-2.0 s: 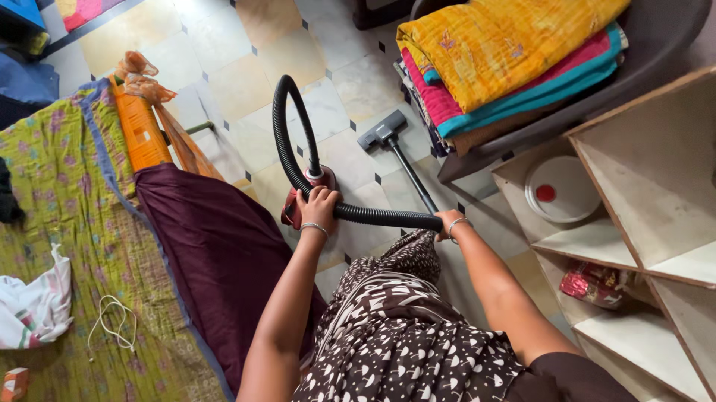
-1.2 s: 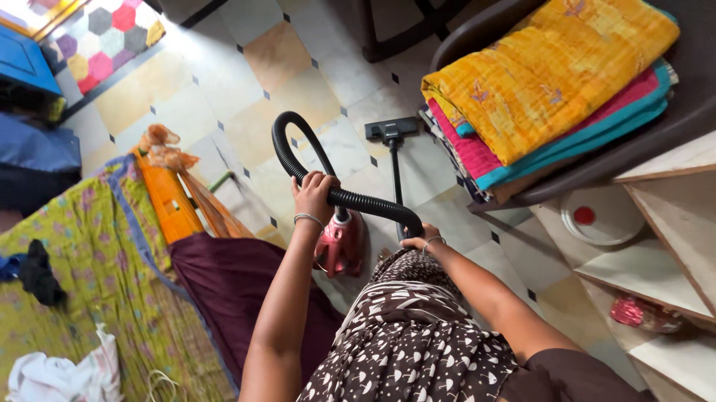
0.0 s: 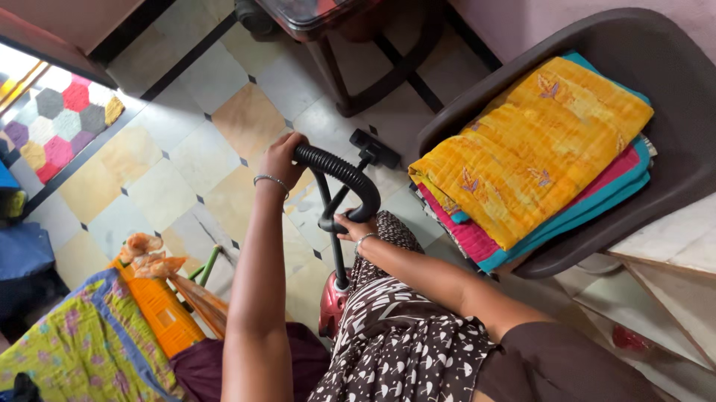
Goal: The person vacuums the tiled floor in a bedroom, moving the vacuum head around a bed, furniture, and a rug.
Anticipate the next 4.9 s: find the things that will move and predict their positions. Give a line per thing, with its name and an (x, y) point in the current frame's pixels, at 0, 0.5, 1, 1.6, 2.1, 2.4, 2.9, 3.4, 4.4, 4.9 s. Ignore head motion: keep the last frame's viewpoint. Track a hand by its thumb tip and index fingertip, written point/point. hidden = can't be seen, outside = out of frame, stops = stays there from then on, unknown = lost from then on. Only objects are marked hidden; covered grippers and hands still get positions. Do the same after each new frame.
vacuum cleaner with black hose and wand: (341, 171) (320, 147) (316, 121) (327, 96) (350, 93) (361, 89) (362, 134) (311, 177) (277, 226) (303, 188)
left hand: (306, 160)/(304, 146) (283, 135)/(280, 120) (275, 110)/(271, 89) (283, 106)/(275, 85) (308, 107)/(297, 88) (323, 105)/(309, 87) (329, 150)/(315, 135) (276, 200)/(263, 194) (251, 266)/(242, 268) (274, 225)/(262, 217)
right hand: (336, 216)/(345, 212) (322, 193)/(333, 190) (325, 144)/(338, 150) (355, 108)/(371, 111) (376, 97)/(391, 95) (397, 79)/(402, 76) (395, 125)/(404, 122) (337, 170)/(353, 167) (329, 225)/(330, 209) (355, 158)/(344, 155)

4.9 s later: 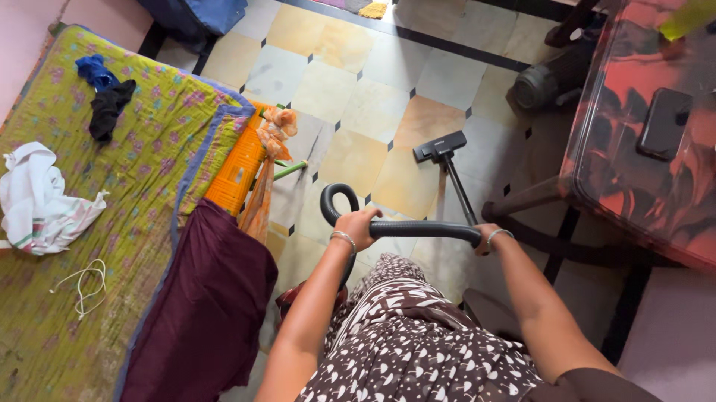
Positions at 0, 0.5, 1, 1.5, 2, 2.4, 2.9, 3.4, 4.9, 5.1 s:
vacuum cleaner with black hose and wand: (423, 229) (437, 178) (416, 129) (384, 91) (368, 67) (356, 56) (337, 55) (323, 55) (282, 114) (284, 126)
left hand: (379, 235)/(379, 217) (393, 196)/(386, 186) (372, 149)/(367, 143) (346, 113)/(338, 113) (339, 94)/(332, 95) (334, 89)/(326, 92) (322, 96)/(315, 100) (320, 93)/(304, 94) (294, 148)/(293, 163) (291, 158)/(286, 172)
right hand: (476, 258)/(470, 239) (492, 187)/(489, 166) (472, 132)/(464, 113) (437, 90)/(430, 75) (421, 61)/(412, 48) (408, 50)/(396, 37) (380, 35)/(367, 25) (351, 15)/(343, 13) (312, 78)/(299, 77) (319, 93)/(307, 89)

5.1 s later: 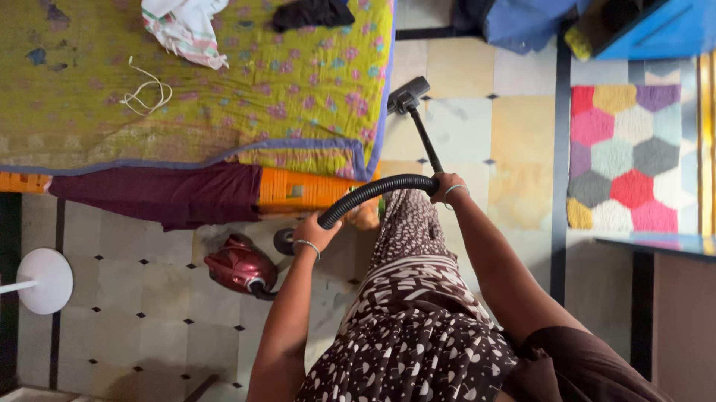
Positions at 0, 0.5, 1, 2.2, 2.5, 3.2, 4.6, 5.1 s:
vacuum cleaner with black hose and wand: (376, 188) (367, 236) (367, 283) (378, 280) (396, 255) (437, 174) (405, 61) (384, 48)
left hand: (341, 224)/(325, 221) (325, 263)/(310, 258) (322, 299)/(314, 293) (324, 295)/(318, 292) (349, 266)/(342, 258) (393, 194)/(384, 185) (371, 82)/(355, 81) (355, 89)/(339, 90)
right hand: (431, 202)/(431, 183) (414, 265)/(418, 244) (420, 323)/(422, 303) (421, 307)/(430, 285) (430, 287)/(445, 274) (471, 207)/(486, 191) (427, 93)/(446, 86) (413, 61)/(431, 49)

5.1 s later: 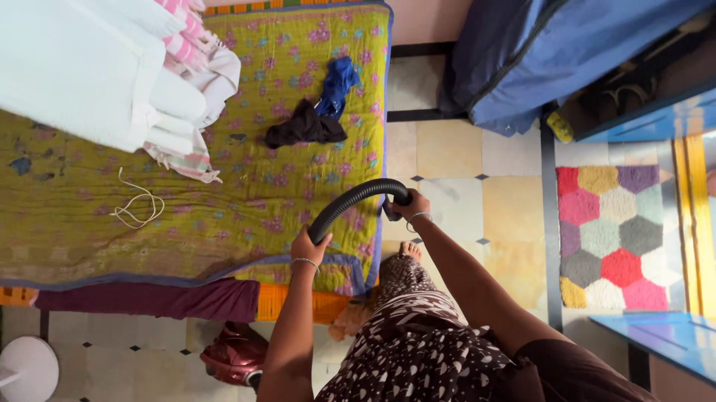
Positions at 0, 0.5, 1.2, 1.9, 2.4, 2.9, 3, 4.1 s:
vacuum cleaner with black hose and wand: (358, 193) (361, 175) (406, 219) (423, 234) (416, 202) (402, 181) (403, 182) (464, 301)
left hand: (331, 234)/(315, 233) (338, 222)/(322, 221) (375, 248)/(358, 234) (396, 254)/(381, 240) (390, 232)/(372, 226) (377, 217)/(358, 209) (378, 217)/(355, 202) (433, 317)/(419, 300)
right hand: (386, 205)/(402, 191) (398, 172)/(407, 151) (441, 230)/(455, 212) (436, 258)/(453, 258) (437, 215)/(455, 212) (427, 183)/(446, 177) (428, 185)/(447, 179) (495, 329)/(508, 314)

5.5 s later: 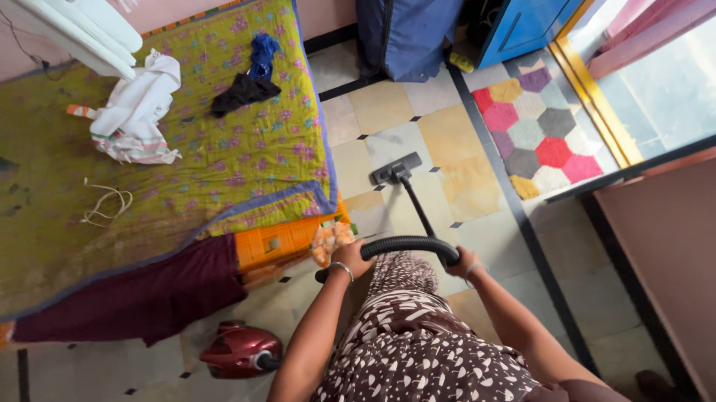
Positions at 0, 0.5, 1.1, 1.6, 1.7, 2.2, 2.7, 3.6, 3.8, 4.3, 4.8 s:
vacuum cleaner with black hose and wand: (407, 242) (397, 240) (398, 250) (394, 213) (395, 207) (394, 189) (403, 184) (404, 206) (407, 199) (434, 173) (441, 155)
left hand: (375, 259)/(366, 245) (360, 255)/(350, 244) (365, 255)/(359, 237) (362, 218)/(359, 206) (364, 214)/(356, 205) (365, 202)/(354, 192) (375, 189)/(367, 177) (382, 192)/(381, 180) (386, 185)/(387, 174) (419, 163)/(413, 151) (425, 152)/(415, 139)
right hand: (442, 268)/(450, 251) (428, 272)/(435, 261) (419, 295)/(428, 287) (416, 245)/(424, 240) (418, 236)/(426, 231) (422, 207)/(431, 200) (425, 211)/(435, 206) (394, 232)/(399, 242) (404, 217)/(407, 228) (436, 188)/(438, 196) (454, 171)/(453, 172)

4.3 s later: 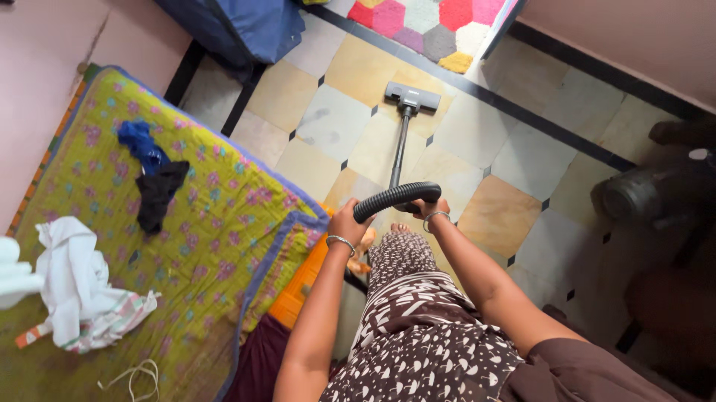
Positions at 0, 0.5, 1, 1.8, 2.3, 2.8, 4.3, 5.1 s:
vacuum cleaner with black hose and wand: (396, 195) (388, 169) (394, 179) (399, 201) (346, 182) (334, 174) (431, 232) (441, 227)
left hand: (376, 215)/(361, 208) (372, 194)/(353, 187) (380, 202)/(362, 191) (376, 227)/(361, 215) (331, 213)/(313, 207) (322, 207)/(305, 204) (401, 253)/(389, 238) (412, 251)/(402, 232)
right hand: (410, 196)/(418, 197) (412, 163)/(411, 163) (412, 181)/(420, 179) (430, 220)/(437, 209) (367, 182)/(374, 180) (360, 159)/(363, 159) (452, 250)/(467, 249) (465, 240)/(480, 233)

